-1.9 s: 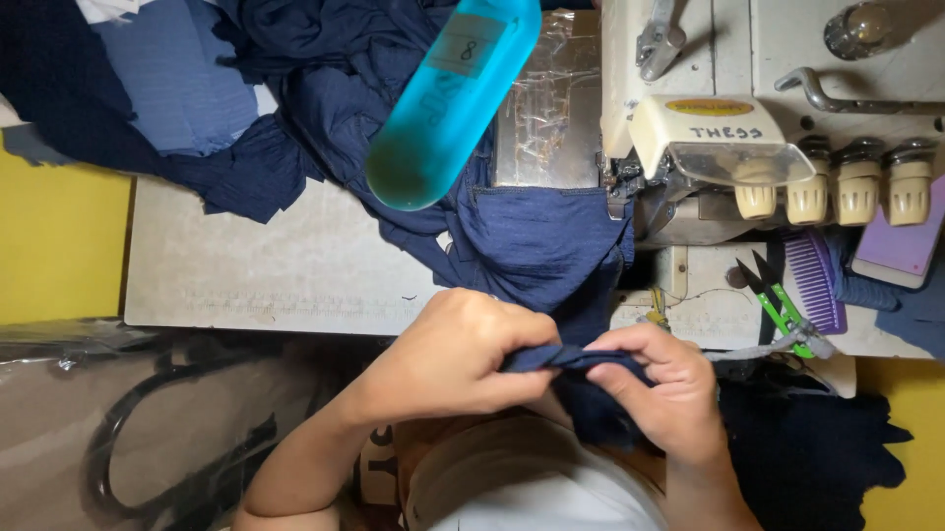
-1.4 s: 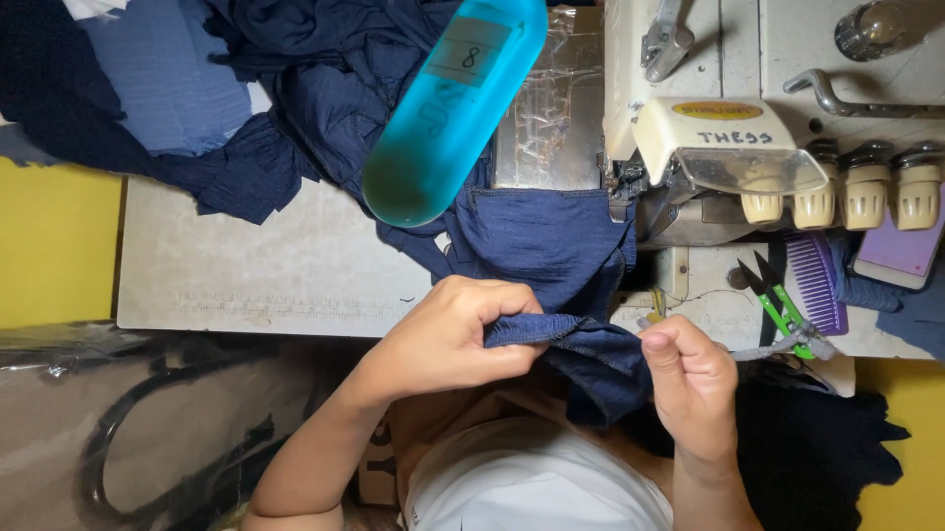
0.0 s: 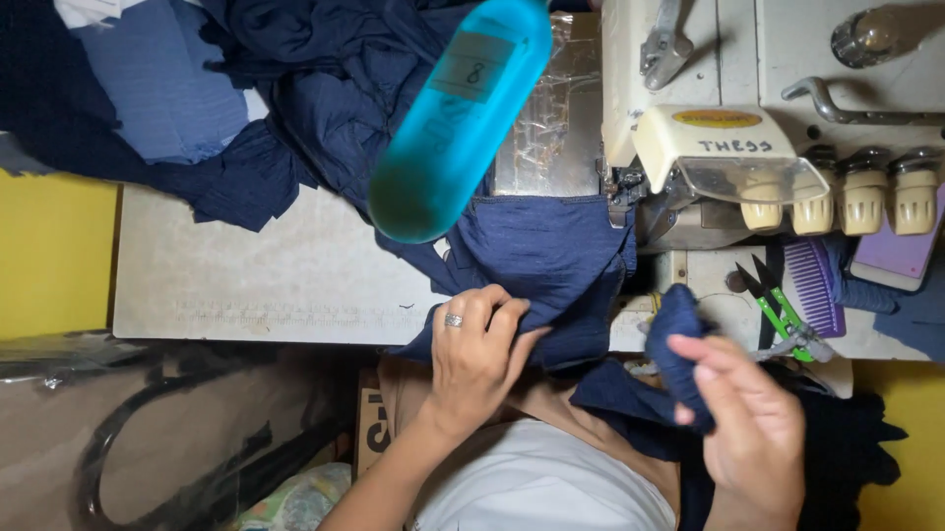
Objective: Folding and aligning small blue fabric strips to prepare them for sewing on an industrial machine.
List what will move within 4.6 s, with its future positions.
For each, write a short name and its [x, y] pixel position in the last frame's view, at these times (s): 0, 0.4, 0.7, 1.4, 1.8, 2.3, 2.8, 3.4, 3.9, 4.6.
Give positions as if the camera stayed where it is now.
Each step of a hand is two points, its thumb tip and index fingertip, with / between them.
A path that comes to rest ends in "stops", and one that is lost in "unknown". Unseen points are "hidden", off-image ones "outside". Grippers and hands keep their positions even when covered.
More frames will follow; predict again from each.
navy blue garment: [524, 258] [517, 253] [526, 251] [507, 225] [521, 251] [513, 243] [516, 256] [521, 242] [528, 249] [514, 209]
left hand: [543, 331]/[520, 307] [594, 395]/[583, 375] [599, 426]/[581, 393] outside [533, 343]/[523, 337] [486, 323]/[472, 309] [503, 423]/[500, 416] [558, 381]/[555, 366] [588, 375]/[609, 361] [605, 292]/[606, 252]
right hand: [697, 373]/[676, 349] [568, 304]/[570, 266] [520, 266]/[526, 226] [546, 380]/[545, 346] [536, 397]/[535, 390] [574, 378]/[588, 382] [532, 407]/[534, 403] [586, 329]/[607, 295] [593, 374]/[581, 347] [595, 350]/[609, 317]

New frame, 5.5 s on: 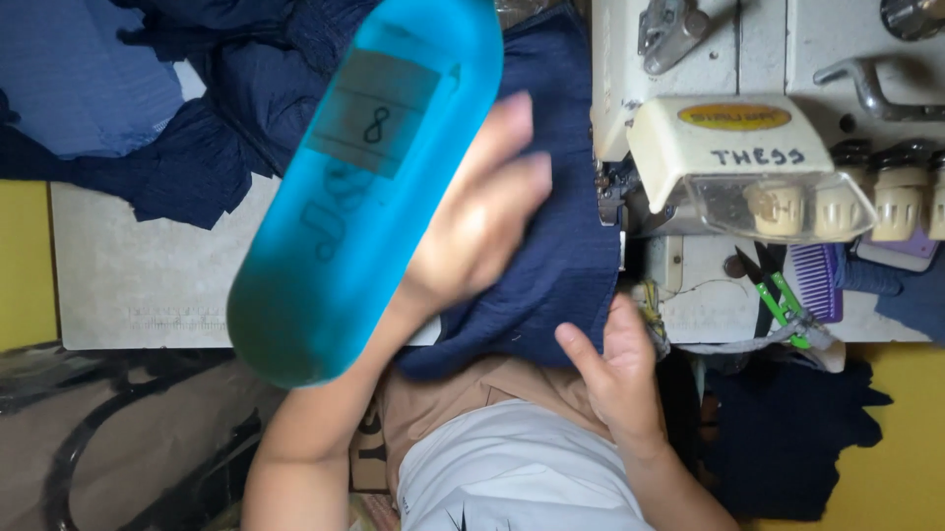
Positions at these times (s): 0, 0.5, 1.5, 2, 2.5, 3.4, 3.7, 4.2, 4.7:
navy blue garment: [546, 236] [500, 224] [505, 222] [499, 213] [493, 192] [532, 67] [341, 90] [495, 144] [473, 215]
left hand: [537, 207]/[556, 179] [547, 442]/[551, 423] [577, 469]/[568, 421] [434, 290]/[449, 274] [515, 271]/[516, 228] [573, 204]/[554, 180] [561, 164]/[547, 80] [530, 240]/[529, 193] [590, 308]/[611, 246]
right hand: [568, 331]/[591, 299] [594, 427]/[566, 368] [586, 431]/[563, 402] [550, 441]/[545, 447] [571, 360]/[606, 299] [609, 270]/[595, 237] [583, 295]/[565, 289] [506, 316]/[520, 313] [590, 375]/[587, 336]

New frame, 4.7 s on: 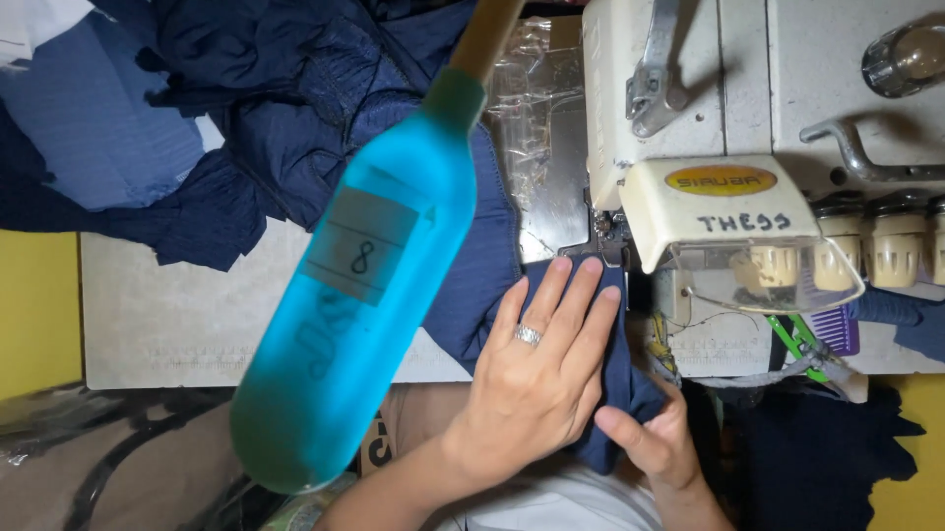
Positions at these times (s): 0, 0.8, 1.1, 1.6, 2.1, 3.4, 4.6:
navy blue garment: [480, 258] [470, 282] [474, 282] [472, 280] [468, 271] [497, 305] [349, 202]
left hand: [595, 355]/[614, 293] [685, 440]/[678, 363] [691, 417]/[669, 411] [671, 416]/[699, 417] [671, 425]/[697, 407] [439, 242]/[359, 251] [550, 453]/[543, 390]
right hand: [601, 413]/[596, 373] [679, 414]/[685, 425] [683, 417]/[679, 400] [707, 410]/[675, 391] [693, 410]/[666, 385] [569, 434]/[563, 466] [570, 421]/[571, 418]

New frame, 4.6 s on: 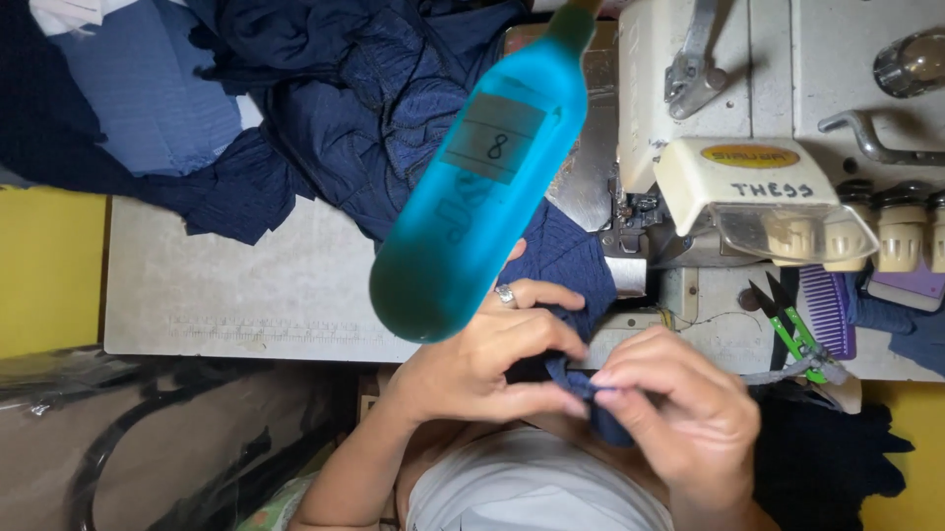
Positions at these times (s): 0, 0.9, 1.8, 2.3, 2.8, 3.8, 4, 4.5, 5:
navy blue garment: [406, 170] [421, 167] [409, 157] [487, 264] [486, 220] [487, 234] [491, 246] stops
left hand: [577, 411]/[572, 354] [542, 305]/[558, 279] [581, 258]/[542, 227] [605, 289]/[605, 265] [624, 275]/[640, 254] [610, 366]/[639, 341] [626, 374]/[639, 366] [631, 377]/[635, 380] [640, 364]/[617, 366]
right hand: [598, 380]/[598, 379] [593, 251]/[604, 276] [627, 281]/[590, 253] [630, 286]/[630, 259] [622, 330]/[632, 339] [595, 370]/[600, 334] [607, 396]/[603, 370] [629, 402]/[616, 373] [643, 391]/[626, 383]

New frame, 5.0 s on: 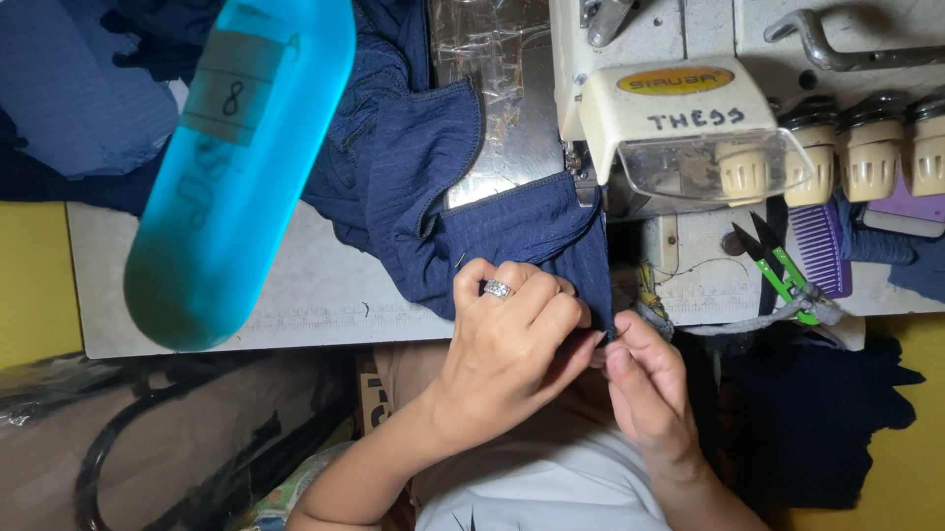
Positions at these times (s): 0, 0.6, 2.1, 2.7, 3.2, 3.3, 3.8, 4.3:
navy blue garment: [436, 214] [446, 239] [440, 223] [453, 209] [467, 153] [461, 139] [447, 179] [450, 176]
left hand: [592, 322]/[567, 326] [477, 319]/[452, 295] [576, 374]/[588, 352] [550, 317]/[564, 294] [543, 228]/[557, 200] [543, 212]/[556, 182] [539, 171]/[537, 115] [543, 284]/[544, 211]
right hand: [608, 349]/[590, 341] [603, 322]/[610, 359] [611, 338]/[616, 368] [585, 297]/[588, 343] [595, 212]/[597, 276] [598, 218]/[596, 284] [532, 302]/[533, 299] [595, 338]/[608, 259]

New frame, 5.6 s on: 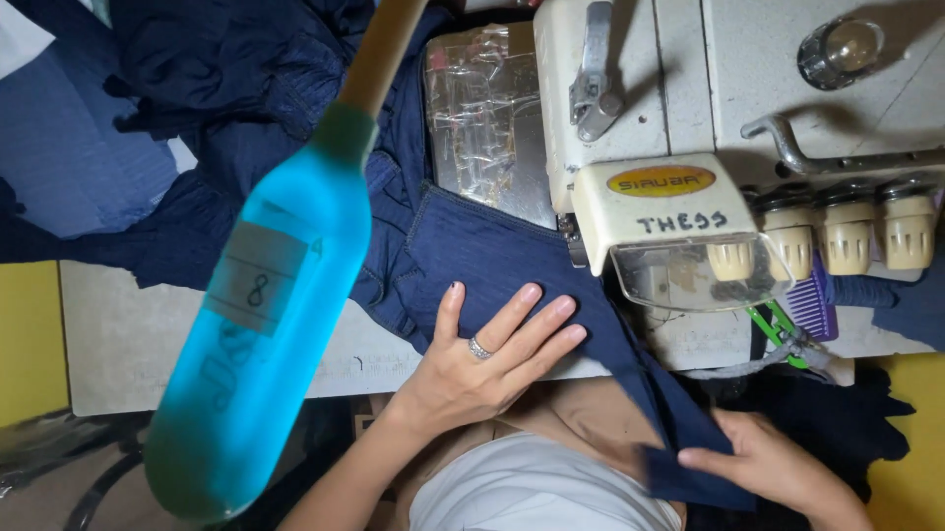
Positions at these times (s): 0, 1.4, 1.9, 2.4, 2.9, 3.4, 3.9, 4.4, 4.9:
navy blue garment: [465, 243] [482, 167] [498, 142] [469, 159] [454, 164] [468, 148] [401, 86] [434, 142] [409, 184]
left hand: [549, 347]/[582, 325] [484, 285]/[542, 276] [523, 173]/[538, 109] [490, 353]/[518, 313] [552, 372]/[566, 331] [568, 316]/[553, 233] [557, 230]/[537, 130] [502, 384]/[506, 360] [535, 420]/[545, 404]
right hand: [691, 456]/[682, 432] [594, 367]/[593, 371] [574, 339]/[569, 329] [547, 413]/[569, 389] [567, 448]/[572, 450] [575, 397]/[587, 399] [587, 331]/[596, 340] [546, 412]/[547, 397] [551, 452]/[571, 461]

